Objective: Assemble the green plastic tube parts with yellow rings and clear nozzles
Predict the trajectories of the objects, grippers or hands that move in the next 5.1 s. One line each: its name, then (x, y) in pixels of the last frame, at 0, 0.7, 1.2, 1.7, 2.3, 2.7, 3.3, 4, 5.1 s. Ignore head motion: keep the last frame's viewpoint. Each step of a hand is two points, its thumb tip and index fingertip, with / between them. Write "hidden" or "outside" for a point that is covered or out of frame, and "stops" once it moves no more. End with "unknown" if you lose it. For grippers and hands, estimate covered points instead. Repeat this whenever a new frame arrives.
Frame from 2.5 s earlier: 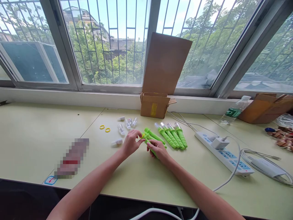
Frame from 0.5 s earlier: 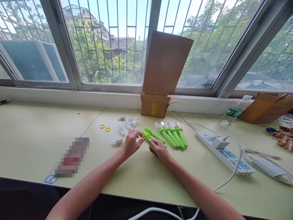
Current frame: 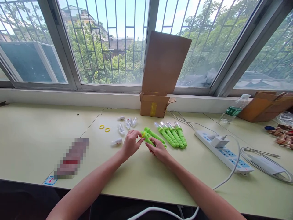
right hand: (146, 143)/(146, 144) (147, 142)/(150, 148) (147, 141)/(150, 149) (147, 142)/(148, 148) (148, 140)/(151, 148) (147, 142)/(149, 143) (148, 141)/(148, 141) (148, 140)/(150, 147) (146, 144)/(146, 145)

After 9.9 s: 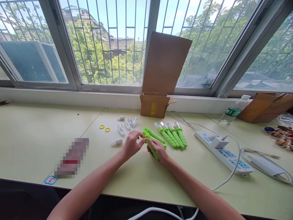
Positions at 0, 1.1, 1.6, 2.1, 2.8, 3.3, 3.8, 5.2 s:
green plastic tube: (152, 148) (152, 147) (152, 148) (154, 146) (154, 146) (154, 145) (154, 145) (151, 141)
left hand: (146, 139)/(143, 139) (145, 140)/(142, 139) (146, 141)/(143, 140) (146, 142)/(142, 140) (145, 142)/(143, 141) (141, 140)/(140, 138) (133, 138)/(131, 133) (137, 136)/(141, 134)

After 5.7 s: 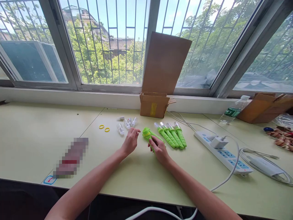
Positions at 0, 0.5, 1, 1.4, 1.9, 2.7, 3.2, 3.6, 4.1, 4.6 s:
clear nozzle: hidden hidden hidden hidden hidden hidden hidden (143, 140) (143, 143) (137, 135)
left hand: (138, 134)/(141, 133) (138, 138)/(140, 130) (139, 141)/(141, 133) (140, 143)/(142, 134) (140, 143)/(143, 134) (139, 142)/(142, 132) (136, 143)/(141, 139) (140, 144)/(142, 138) (141, 144)/(142, 142) (138, 133)/(138, 132)

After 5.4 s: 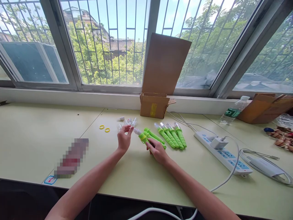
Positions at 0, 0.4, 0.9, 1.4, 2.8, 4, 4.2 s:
clear nozzle: (136, 131) (136, 130) (136, 131) (136, 130) (135, 135) (130, 133) (130, 133)
left hand: (133, 128)/(131, 127) (135, 129)/(133, 125) (134, 129)/(132, 126) (134, 129)/(130, 129) (142, 135)/(136, 133) (137, 130)/(132, 131) (137, 130)/(132, 132)
right hand: (146, 143)/(148, 148) (146, 143)/(148, 149) (145, 144)/(146, 148) (145, 144)/(147, 148) (144, 146)/(141, 142) (146, 145)/(144, 138) (145, 145)/(143, 139)

